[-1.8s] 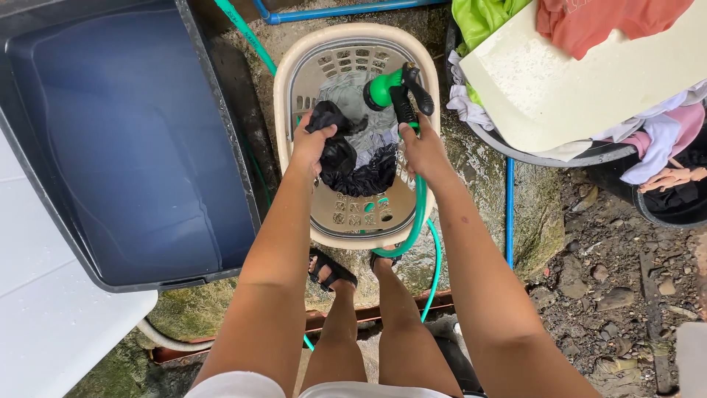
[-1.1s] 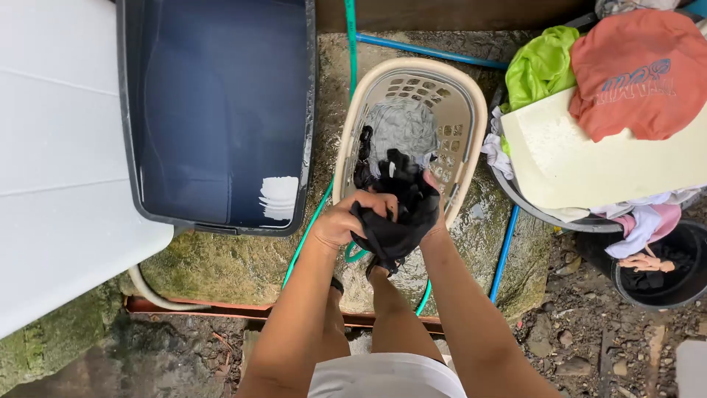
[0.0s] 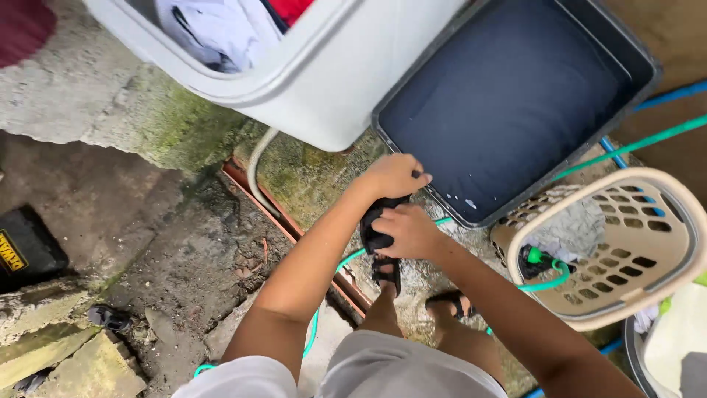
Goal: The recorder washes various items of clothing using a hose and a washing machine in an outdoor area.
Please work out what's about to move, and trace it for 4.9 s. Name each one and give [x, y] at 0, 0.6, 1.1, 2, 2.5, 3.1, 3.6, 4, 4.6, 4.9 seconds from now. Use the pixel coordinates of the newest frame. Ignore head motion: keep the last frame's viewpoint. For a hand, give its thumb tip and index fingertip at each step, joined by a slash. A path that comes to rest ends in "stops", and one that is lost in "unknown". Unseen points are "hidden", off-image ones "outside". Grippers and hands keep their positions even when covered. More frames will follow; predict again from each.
black garment: [381, 221] outside outside [278, 14] outside outside stops
bunch of mixed colourful clothes: [232, 28] [232, 28] [232, 28] [310, 72] [334, 108] [298, 61] [362, 120] [343, 83] [337, 63] [339, 59]
left hand: [428, 180]/[417, 182] [298, 56]/[296, 67] [301, 62]/[271, 27] [314, 106]/[268, 76] [310, 108]/[287, 94] [309, 121]/[295, 65] [329, 125]/[326, 98] [321, 104]/[314, 91] [354, 151]/[341, 122] [355, 144]/[350, 128]
right hand: [380, 251]/[380, 232] [313, 40]/[318, 27] [320, 45]/[338, 23] [302, 95]/[298, 35] [303, 80]/[302, 57] [348, 124]/[311, 74] [358, 130]/[344, 99] [363, 79]/[365, 83] [370, 78]/[382, 73] [366, 89]/[372, 69]

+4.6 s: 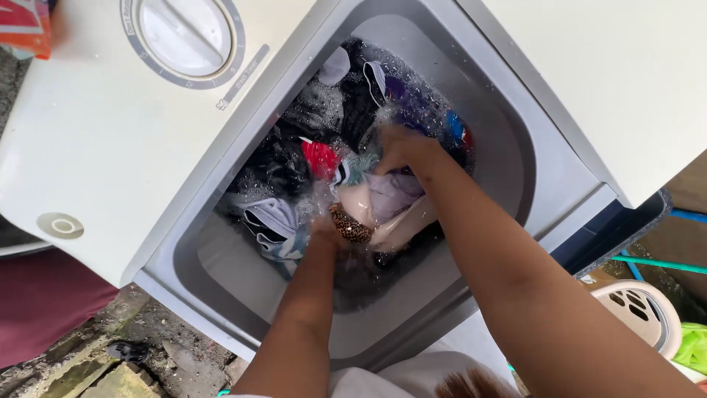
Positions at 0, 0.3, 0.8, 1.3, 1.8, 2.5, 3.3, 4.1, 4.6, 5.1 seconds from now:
black garment: [298, 138] [298, 138] [339, 88] [324, 105] [360, 140] [341, 141] [341, 141] [341, 141] hidden hidden
bunch of mixed colourful clothes: [342, 166] [346, 167] [351, 147] [330, 167] [335, 175] [341, 168] [345, 182] [323, 178] [298, 180] [318, 186]
left hand: [358, 242]/[338, 198] [361, 237]/[350, 209] [326, 126]/[312, 79] [357, 221]/[351, 182] [331, 213]/[287, 180] [329, 193]/[302, 169] [375, 231]/[376, 220] [308, 155]/[298, 124] [343, 253]/[325, 235] [327, 224]/[297, 182]
right hand: [380, 172]/[390, 157] [380, 195]/[382, 161] [372, 89]/[379, 72] [381, 158]/[370, 148] [357, 190]/[382, 161] [374, 171]/[391, 154] [380, 163]/[394, 155] [355, 138]/[371, 134] [339, 125]/[336, 108] [365, 244]/[364, 217]

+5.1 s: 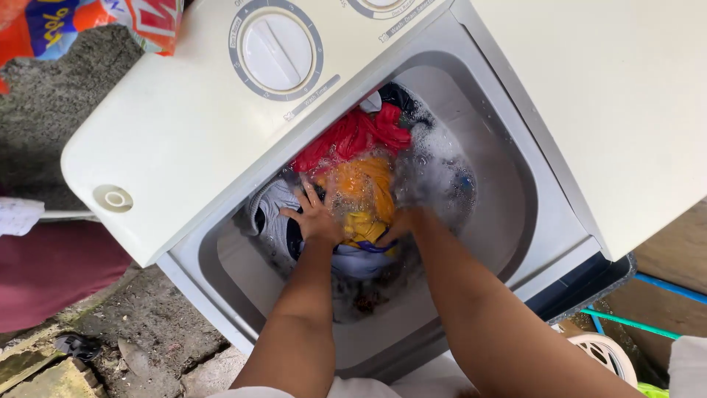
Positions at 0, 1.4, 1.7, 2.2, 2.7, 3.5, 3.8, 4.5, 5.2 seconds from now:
bunch of mixed colourful clothes: [348, 188] [332, 181] [340, 181] [365, 213] [359, 197] [377, 161] [377, 161] [377, 161] hidden
left hand: [350, 226]/[329, 180] [351, 255]/[338, 230] [359, 261]/[343, 186] [354, 245]/[335, 223] [349, 219]/[334, 206] [443, 263]/[494, 200] [499, 245]/[531, 227] [550, 350]/[553, 335] [486, 332]/[475, 318]
right hand: [383, 253]/[382, 228] [379, 189]/[376, 162] [400, 195]/[403, 158] [378, 240]/[380, 218] [394, 212]/[399, 207] [417, 212]/[429, 196] [473, 219]/[473, 221] [557, 357]/[554, 350] [522, 349]/[498, 343]

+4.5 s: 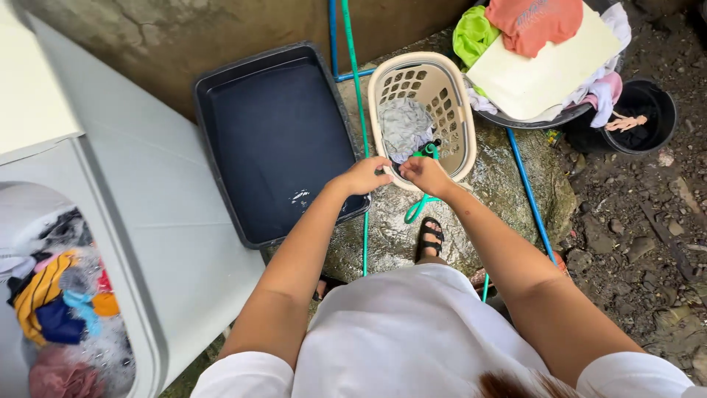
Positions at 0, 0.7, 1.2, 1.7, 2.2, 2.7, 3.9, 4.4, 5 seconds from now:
green and black hose spray nozzle: [429, 150] [429, 150] [440, 134] [455, 122] [427, 111] [433, 103] [437, 86] [433, 86] [426, 94]
grey garment: [402, 125] [402, 125] [402, 125] [402, 125] [402, 125] [401, 82] [399, 65] [411, 44] [410, 42]
left hand: [391, 179]/[390, 164] [414, 192]/[403, 192] [429, 199]/[435, 194] [408, 171]/[408, 167] [379, 180]/[376, 177] [389, 183]/[382, 175] [357, 103]/[353, 108] [357, 97]/[358, 103] [350, 93]/[356, 99]
right hand: [404, 173]/[403, 171] [442, 169]/[435, 182] [462, 143]/[435, 162] [442, 155]/[448, 159] [423, 146]/[431, 144] [431, 141]/[437, 138] [434, 133]/[439, 133] [425, 130]/[429, 130] [422, 137]/[425, 136]

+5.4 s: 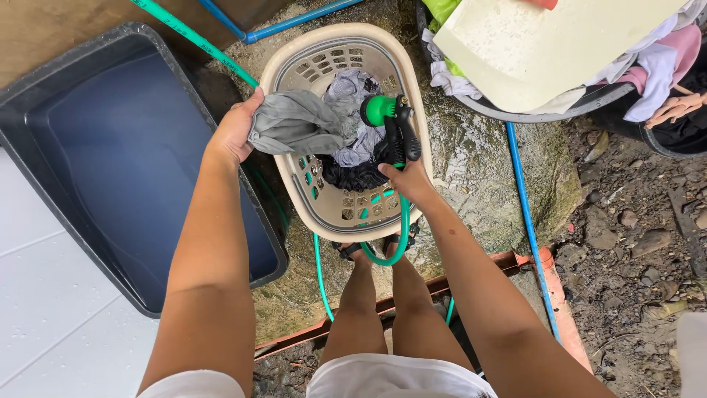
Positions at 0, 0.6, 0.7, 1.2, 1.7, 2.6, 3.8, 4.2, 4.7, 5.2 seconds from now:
green and black hose spray nozzle: [390, 122] [367, 143] [367, 146] [369, 162] stops
grey garment: [300, 123] [290, 134] [284, 161] [309, 116] [324, 105] [315, 112] [259, 67] [348, 118] [331, 109] [371, 139]
left hand: [258, 87]/[278, 102] [280, 111]/[299, 91] [277, 132]/[307, 104] [186, 65]/[198, 69] [128, 20]/[162, 37] [272, 108]/[259, 97] [281, 112]/[287, 98] [227, 87]/[260, 88] [244, 83]/[257, 83] [318, 154]/[307, 135]
right hand: [379, 167]/[390, 163] [362, 150]/[380, 131] [346, 142]/[371, 110] [426, 51]/[417, 47] [485, 13]/[467, 8] [321, 48]/[299, 50] outside [446, 57]/[447, 41] [416, 69]/[413, 69] [413, 110]/[407, 111]

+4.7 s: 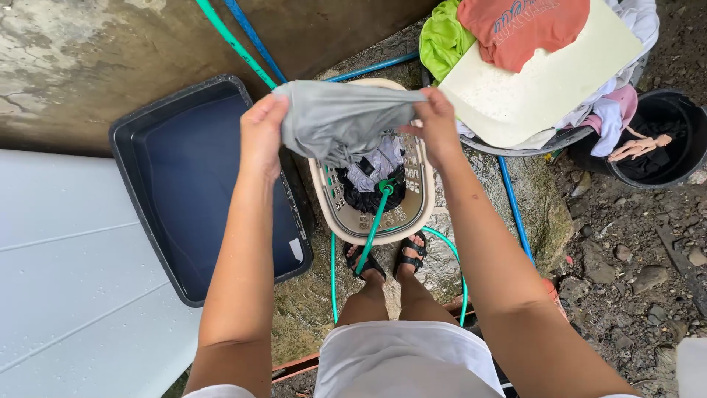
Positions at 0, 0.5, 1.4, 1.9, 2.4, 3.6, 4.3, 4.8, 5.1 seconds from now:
green and black hose spray nozzle: [388, 185] [388, 185] [388, 185] [383, 158] [407, 143] [395, 139] [401, 164] [387, 176] [397, 172]
grey garment: [348, 119] [381, 156] [364, 141] [364, 141] [364, 141] [364, 141] [364, 141] [364, 141] [369, 152]
left hand: [287, 100]/[296, 102] [335, 175]/[327, 162] [369, 201]/[367, 198] [379, 203]/[379, 207] [380, 248]/[395, 240] [358, 157]/[363, 158] [351, 172]/[355, 174] [374, 202]/[369, 181] [370, 195]/[364, 179]
right hand: [414, 99]/[411, 99] [414, 138]/[410, 139] [398, 176]/[402, 178] [387, 184]/[382, 186] [444, 139]/[416, 149] [406, 142]/[402, 154] [410, 163]/[405, 179] [396, 180]/[391, 192] [403, 182]/[404, 185]

